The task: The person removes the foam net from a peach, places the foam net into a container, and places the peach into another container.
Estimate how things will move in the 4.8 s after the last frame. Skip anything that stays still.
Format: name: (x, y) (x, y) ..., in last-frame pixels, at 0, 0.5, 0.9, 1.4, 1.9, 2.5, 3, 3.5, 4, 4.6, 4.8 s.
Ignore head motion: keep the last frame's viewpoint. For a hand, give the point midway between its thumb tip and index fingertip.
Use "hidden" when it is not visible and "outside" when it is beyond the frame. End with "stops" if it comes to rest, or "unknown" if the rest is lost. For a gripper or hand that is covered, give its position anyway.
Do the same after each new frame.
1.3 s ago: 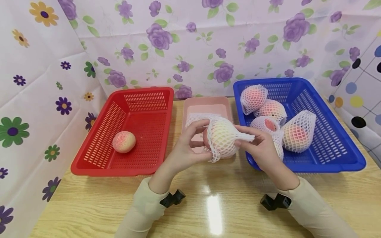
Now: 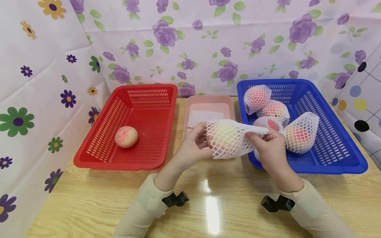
yellow-pink peach: (223, 138) (214, 140) (200, 137) (171, 132) (140, 132) (124, 138) (124, 148) (123, 151) (124, 151) (125, 152) (129, 152)
white foam net: (233, 139) (226, 140) (217, 138) (201, 133) (191, 130) (196, 123) (196, 130) (202, 139) stops
left hand: (213, 137) (203, 140) (192, 137) (168, 131) (139, 130) (125, 136) (124, 144) (124, 146) (125, 146) stops
right hand: (244, 131) (239, 133) (234, 133) (221, 123) (208, 119) (210, 119) (209, 124) (217, 133) (209, 139) (204, 143) (201, 139)

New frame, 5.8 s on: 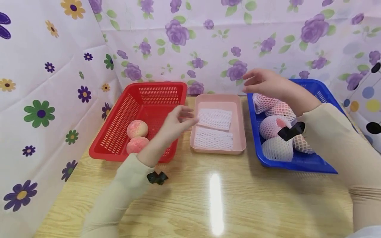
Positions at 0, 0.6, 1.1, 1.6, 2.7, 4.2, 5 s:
pink peach: (265, 101) (265, 101) (265, 98) (264, 98) (263, 98) (270, 94) (280, 96)
white foam net: (264, 102) (264, 102) (263, 99) (262, 100) (262, 99) (268, 94) (278, 97)
left hand: (195, 115) (236, 132) (253, 144) (255, 147) (255, 146) (256, 150) (256, 151)
right hand: (238, 85) (253, 88) (258, 96) (258, 98) (259, 98) (266, 93) (274, 95)

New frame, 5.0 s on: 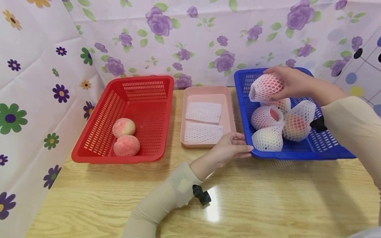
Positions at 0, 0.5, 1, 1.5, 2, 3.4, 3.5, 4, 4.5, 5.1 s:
pink peach: (268, 87) (267, 91) (263, 98) (252, 109) (242, 116) (225, 119) (225, 119) (228, 122) (233, 121) (228, 126)
white foam net: (266, 88) (265, 92) (261, 99) (250, 109) (240, 116) (224, 118) (224, 118) (226, 122) (229, 120) (227, 126)
left hand: (246, 144) (246, 144) (239, 134) (231, 116) (228, 118) (211, 121) (211, 121) (213, 124) (197, 116) (197, 124)
right hand: (262, 86) (260, 91) (256, 97) (246, 106) (236, 113) (228, 120) (228, 120) (229, 124) (233, 122) (229, 126)

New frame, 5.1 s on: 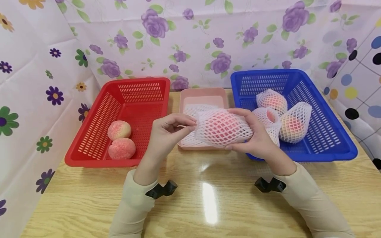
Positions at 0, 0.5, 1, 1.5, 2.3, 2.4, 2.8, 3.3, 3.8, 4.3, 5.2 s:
pink peach: (223, 128) (221, 129) (217, 130) (211, 129) (204, 129) (203, 129) (190, 126) (157, 115) (142, 108) (133, 111) (140, 126)
white foam net: (223, 128) (221, 129) (220, 131) (218, 131) (213, 130) (211, 130) (201, 126) (185, 113) (175, 107) (181, 91) (188, 85)
left hand: (192, 126) (194, 129) (198, 131) (201, 131) (195, 131) (193, 130) (182, 125) (155, 116) (142, 107) (132, 110) (140, 124)
right hand: (224, 128) (222, 130) (221, 129) (223, 128) (221, 128) (220, 129) (216, 122) (200, 108) (188, 101) (193, 87) (201, 81)

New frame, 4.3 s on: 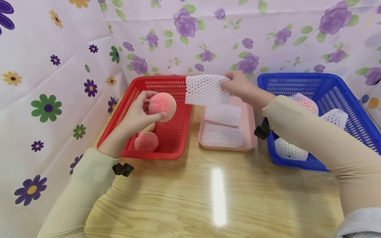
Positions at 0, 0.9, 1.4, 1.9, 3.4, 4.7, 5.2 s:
pink peach: (163, 106) (165, 122) (165, 126) (166, 129) (167, 132) stops
white foam net: (208, 90) (214, 84) (222, 94) hidden (224, 100) stops
left hand: (160, 106) (164, 120) (165, 125) (166, 126) (187, 106) (261, 131) (266, 140)
right hand: (219, 87) (226, 81) (232, 91) unknown

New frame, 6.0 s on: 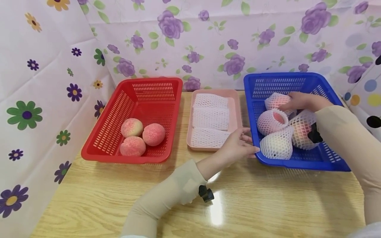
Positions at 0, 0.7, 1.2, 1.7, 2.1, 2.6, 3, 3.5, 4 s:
peach in white foam net: (280, 104) (282, 104) (285, 102) (291, 91) (294, 88) (275, 102) (257, 127) (242, 137) (234, 135)
left hand: (252, 139) (252, 139) (251, 140) (245, 139) (232, 132) (230, 127) (233, 127) (231, 137) (223, 136)
right hand: (279, 102) (278, 102) (279, 100) (285, 88) (287, 84) (271, 98) (252, 121) (243, 128) (235, 137)

